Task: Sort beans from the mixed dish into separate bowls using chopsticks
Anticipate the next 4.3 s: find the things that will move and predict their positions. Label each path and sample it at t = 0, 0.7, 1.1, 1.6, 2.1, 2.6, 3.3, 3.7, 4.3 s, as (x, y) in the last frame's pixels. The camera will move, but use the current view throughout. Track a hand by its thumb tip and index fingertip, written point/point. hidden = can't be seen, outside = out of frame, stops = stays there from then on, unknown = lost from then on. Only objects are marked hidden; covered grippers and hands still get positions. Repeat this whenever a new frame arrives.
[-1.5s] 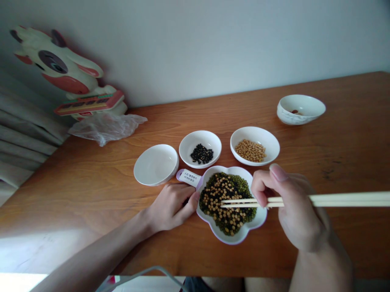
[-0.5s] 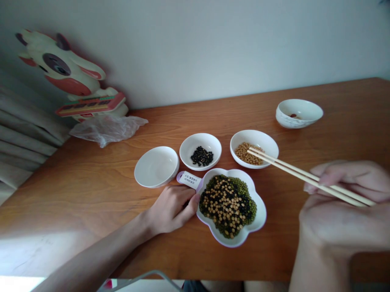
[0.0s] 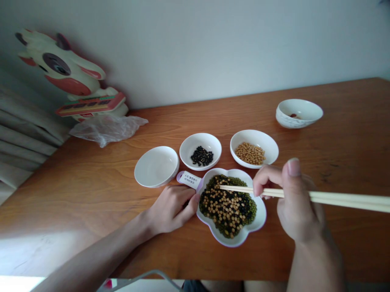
pair of wooden chopsticks: (303, 195) (306, 199) (306, 202) (305, 202) (297, 192) (297, 186) (316, 202) (314, 203) (308, 205)
right hand: (292, 166)/(260, 200) (289, 169)/(261, 204) (287, 170)/(265, 205) (303, 169)/(269, 206) (356, 164)/(269, 180) outside/(303, 194) (305, 170)/(278, 203) (316, 170)/(281, 206) (294, 173)/(270, 207)

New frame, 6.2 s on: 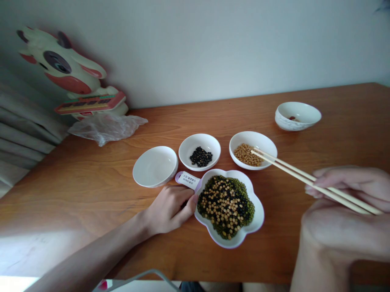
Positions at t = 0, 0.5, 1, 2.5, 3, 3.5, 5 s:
pair of wooden chopsticks: (317, 182) (305, 203) (305, 207) (292, 196) (297, 194) (302, 192) (312, 212)
right hand: outside/(310, 196) (295, 169)/(263, 199) (288, 174)/(268, 207) (369, 190)/(297, 207) unknown

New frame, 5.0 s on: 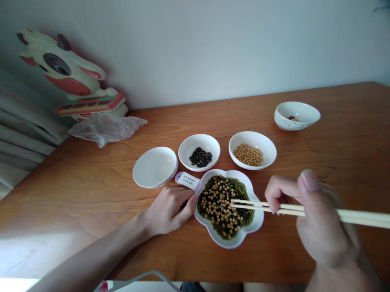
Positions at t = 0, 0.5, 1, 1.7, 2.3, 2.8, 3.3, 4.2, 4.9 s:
pair of wooden chopsticks: (310, 212) (313, 205) (317, 199) (305, 209) (306, 207) (295, 196) (298, 199) (304, 205) (302, 207)
yellow soybean: hidden hidden hidden hidden (222, 202) (232, 168) hidden hidden hidden

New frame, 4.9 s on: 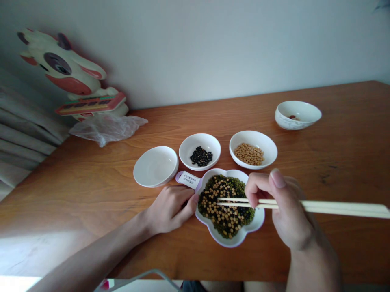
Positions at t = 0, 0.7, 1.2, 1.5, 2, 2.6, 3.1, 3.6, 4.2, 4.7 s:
pair of wooden chopsticks: (302, 206) (303, 205) (302, 205) (301, 206) (302, 209) (301, 207) (303, 207) (304, 198) (306, 199) (301, 197)
right hand: (271, 172)/(259, 210) (266, 174)/(259, 210) (271, 173)/(260, 211) (266, 173)/(258, 209) (268, 177)/(262, 211) (278, 174)/(259, 209) (277, 174)/(259, 209) (285, 165)/(261, 197) (295, 166)/(263, 197) (284, 165)/(259, 196)

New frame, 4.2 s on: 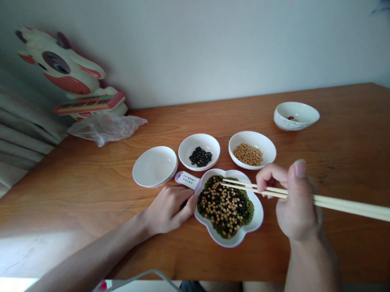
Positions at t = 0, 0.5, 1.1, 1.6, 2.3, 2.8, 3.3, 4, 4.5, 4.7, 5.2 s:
pair of wooden chopsticks: (305, 198) (300, 196) (299, 198) (300, 200) (303, 202) (301, 202) (302, 202) (298, 200) (287, 195) stops
right hand: (295, 166)/(263, 196) (284, 164)/(259, 196) (284, 165)/(255, 195) (277, 168)/(256, 197) (278, 168)/(257, 198) (278, 169)/(256, 198) (280, 169)/(258, 199) (277, 167)/(252, 196) (272, 167)/(247, 194) stops

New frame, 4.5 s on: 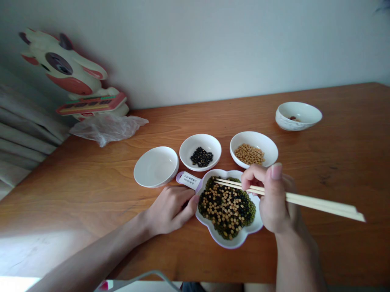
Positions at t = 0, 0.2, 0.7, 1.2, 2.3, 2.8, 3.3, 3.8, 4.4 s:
pair of wooden chopsticks: (289, 197) (290, 198) (289, 197) (291, 197) (298, 200) (297, 201) (299, 201) (300, 201) (300, 189)
right hand: (273, 168)/(247, 196) (276, 168)/(248, 196) (274, 166)/(249, 196) (277, 168)/(250, 197) (338, 171)/(257, 190) (303, 166)/(248, 185) (300, 163)/(247, 185) (303, 163)/(248, 185) (344, 154)/(269, 179)

